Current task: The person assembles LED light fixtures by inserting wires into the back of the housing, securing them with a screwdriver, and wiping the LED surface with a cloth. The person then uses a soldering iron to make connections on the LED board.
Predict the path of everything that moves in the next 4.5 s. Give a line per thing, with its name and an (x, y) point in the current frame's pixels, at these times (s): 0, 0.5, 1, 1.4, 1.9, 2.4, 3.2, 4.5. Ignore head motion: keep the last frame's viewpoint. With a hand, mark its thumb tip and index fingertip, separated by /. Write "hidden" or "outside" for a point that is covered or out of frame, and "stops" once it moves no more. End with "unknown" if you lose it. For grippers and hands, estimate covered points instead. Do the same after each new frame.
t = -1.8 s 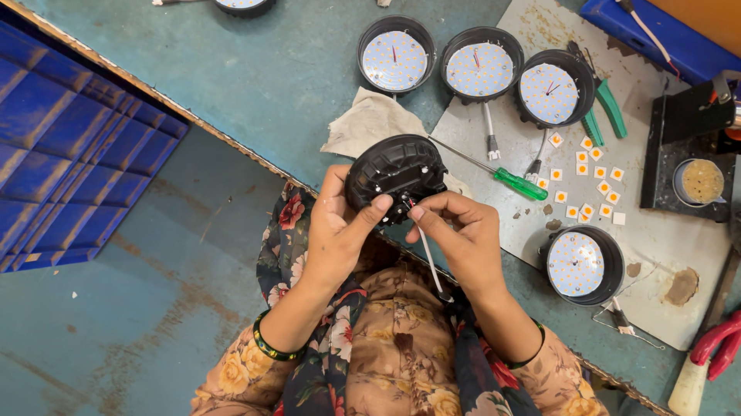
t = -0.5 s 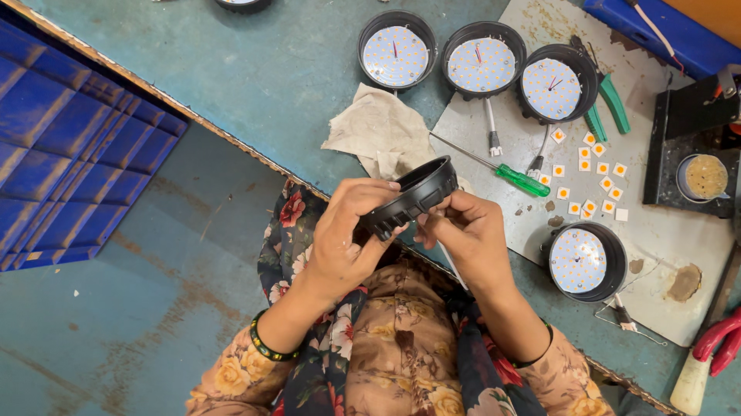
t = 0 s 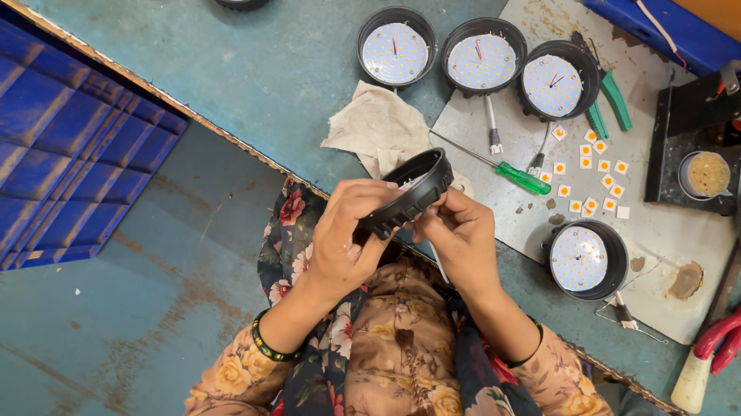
round black LED light housing: (409, 192) (402, 189) (407, 193) (407, 191) (402, 191) (393, 183) (404, 191) (401, 188)
short white cable with connector: (439, 262) (437, 260) (440, 268) (441, 269) (437, 268) (409, 203) hidden (438, 246)
left hand: (392, 220)/(385, 201) (395, 220)/(377, 201) (391, 221)/(380, 204) (389, 222)/(379, 206) (390, 221)/(372, 203) (386, 216)/(366, 191) (393, 220)/(377, 198) (388, 219)/(374, 197)

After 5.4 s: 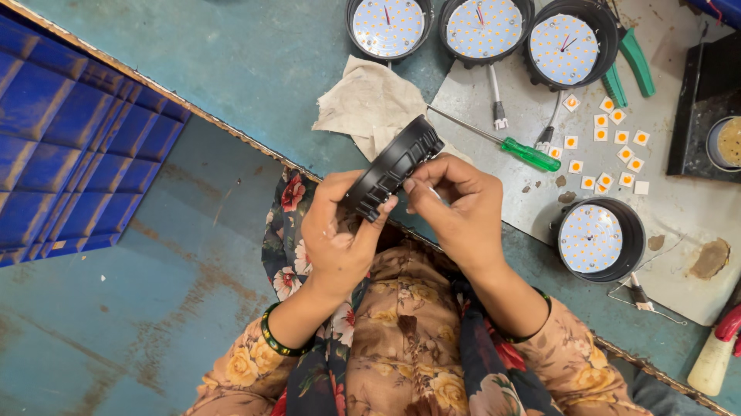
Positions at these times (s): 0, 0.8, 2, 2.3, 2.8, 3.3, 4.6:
round black LED light housing: (395, 169) (395, 172) (395, 167) (403, 175) (407, 179) (413, 183) (378, 162)
left hand: (389, 200)/(366, 181) (386, 206)/(362, 192) (389, 204)/(365, 187) (397, 210)/(375, 193) (399, 212)/(374, 196) (396, 221)/(382, 212) (360, 177)/(354, 162)
right hand: (410, 184)/(411, 185) (405, 194)/(413, 193) (417, 199)/(421, 196) (419, 200)/(420, 198) (423, 199)/(426, 196) (422, 200)/(417, 187) (502, 175)/(508, 148)

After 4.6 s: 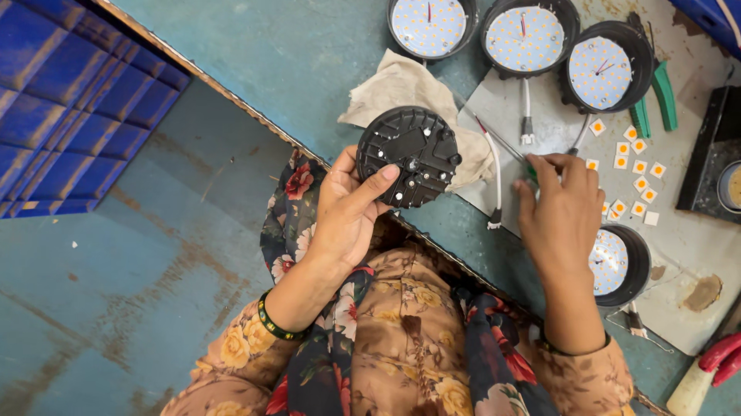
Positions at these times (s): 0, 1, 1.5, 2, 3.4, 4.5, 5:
short white cable with connector: (498, 171) (498, 171) (498, 171) (498, 171) (492, 151) (532, 142) (438, 201)
green-handled screwdriver: (518, 156) (510, 265) (502, 267) (504, 262) (529, 165) stops
left hand: (389, 169)/(382, 153) (391, 169)/(374, 148) (408, 187)/(381, 172) (406, 185)/(386, 162) (389, 165)/(379, 144) (384, 173)/(373, 151) (404, 185)/(385, 163)
right hand: (521, 184)/(531, 158) (535, 288)/(535, 277) (516, 286)/(519, 269) (510, 280)/(526, 265) (494, 163)/(502, 148) (523, 152)/(533, 147) (447, 206)/(448, 208)

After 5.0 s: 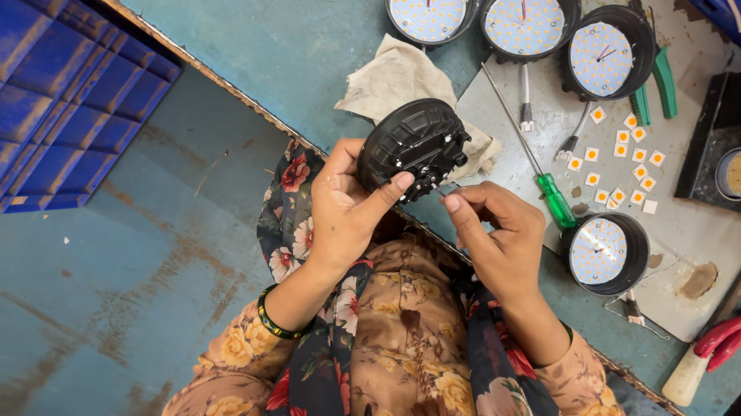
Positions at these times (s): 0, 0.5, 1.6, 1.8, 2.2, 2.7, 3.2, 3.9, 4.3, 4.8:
round black LED light housing: (413, 149) (424, 156) (434, 166) (435, 166) (447, 173) (453, 188) (442, 176) (447, 176) (461, 191) (475, 228)
short white cable with connector: (443, 194) (444, 186) (466, 213) (464, 211) hidden hidden hidden (476, 220) (481, 259) hidden
left hand: (409, 178)/(389, 154) (419, 189)/(401, 168) (429, 197)/(406, 182) (428, 200)/(409, 184) (425, 205)/(417, 193) (429, 224)/(428, 230) (422, 212)/(407, 201) (424, 212)/(415, 199) (432, 223)/(429, 228) (441, 270)/(442, 273)
right hand: (451, 199)/(452, 202) (449, 192)/(456, 195) (448, 189)/(459, 192) (449, 194)/(461, 195) (458, 200)/(466, 198) (456, 214)/(468, 190) (454, 197)/(455, 200) (455, 205)/(472, 200) (480, 216)/(464, 196) (463, 266)/(514, 218)

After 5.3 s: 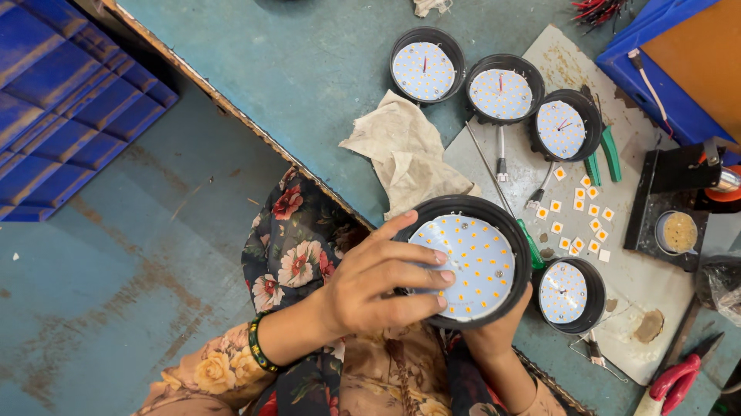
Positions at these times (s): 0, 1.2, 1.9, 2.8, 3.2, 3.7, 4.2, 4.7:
round black LED light housing: (459, 262) (460, 229) (460, 222) (463, 243) (465, 252) (467, 259) (456, 250) (463, 253)
left hand: (433, 296)/(434, 298) (435, 254)/(431, 237) (434, 250)/(431, 237) (434, 267)/(440, 272) (437, 283)/(441, 285) (440, 292)/(442, 290) (430, 275)/(433, 280) (431, 276)/(436, 281)
right hand: (453, 287)/(488, 254) (467, 253)/(463, 246) (461, 244)/(466, 254) (458, 284)/(456, 262) (466, 282)/(460, 271) (461, 290)/(474, 261) (461, 285)/(454, 265) (455, 283)/(453, 273)

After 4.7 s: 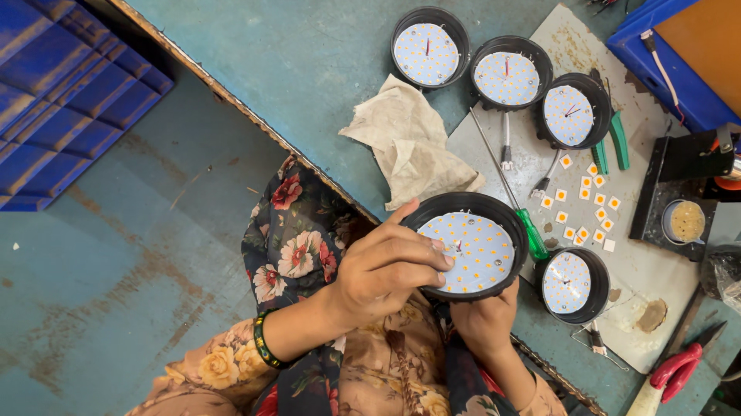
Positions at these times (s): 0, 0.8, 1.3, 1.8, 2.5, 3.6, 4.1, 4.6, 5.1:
round black LED light housing: (462, 247) (464, 203) (468, 193) (469, 198) (473, 198) (476, 196) (477, 195) (472, 197) (472, 201)
off-white cloth rag: (406, 141) (406, 141) (395, 120) (412, 123) (410, 126) (404, 114) (389, 130) (396, 98) (424, 123)
left hand: (429, 270)/(434, 277) (424, 218)/(440, 213) (399, 130)/(401, 119) (471, 205)/(476, 178) (475, 189)/(468, 178) (375, 121)/(360, 55) (369, 165)/(352, 156) (447, 153)/(466, 150) (479, 179)/(500, 178)
right hand: (454, 277)/(452, 267) (511, 222)/(474, 210) (493, 220)/(482, 196) (485, 226)/(477, 203) (493, 226)/(481, 206) (498, 229)/(491, 209) (497, 226)/(490, 206) (492, 229)/(486, 205) (481, 231)/(481, 210)

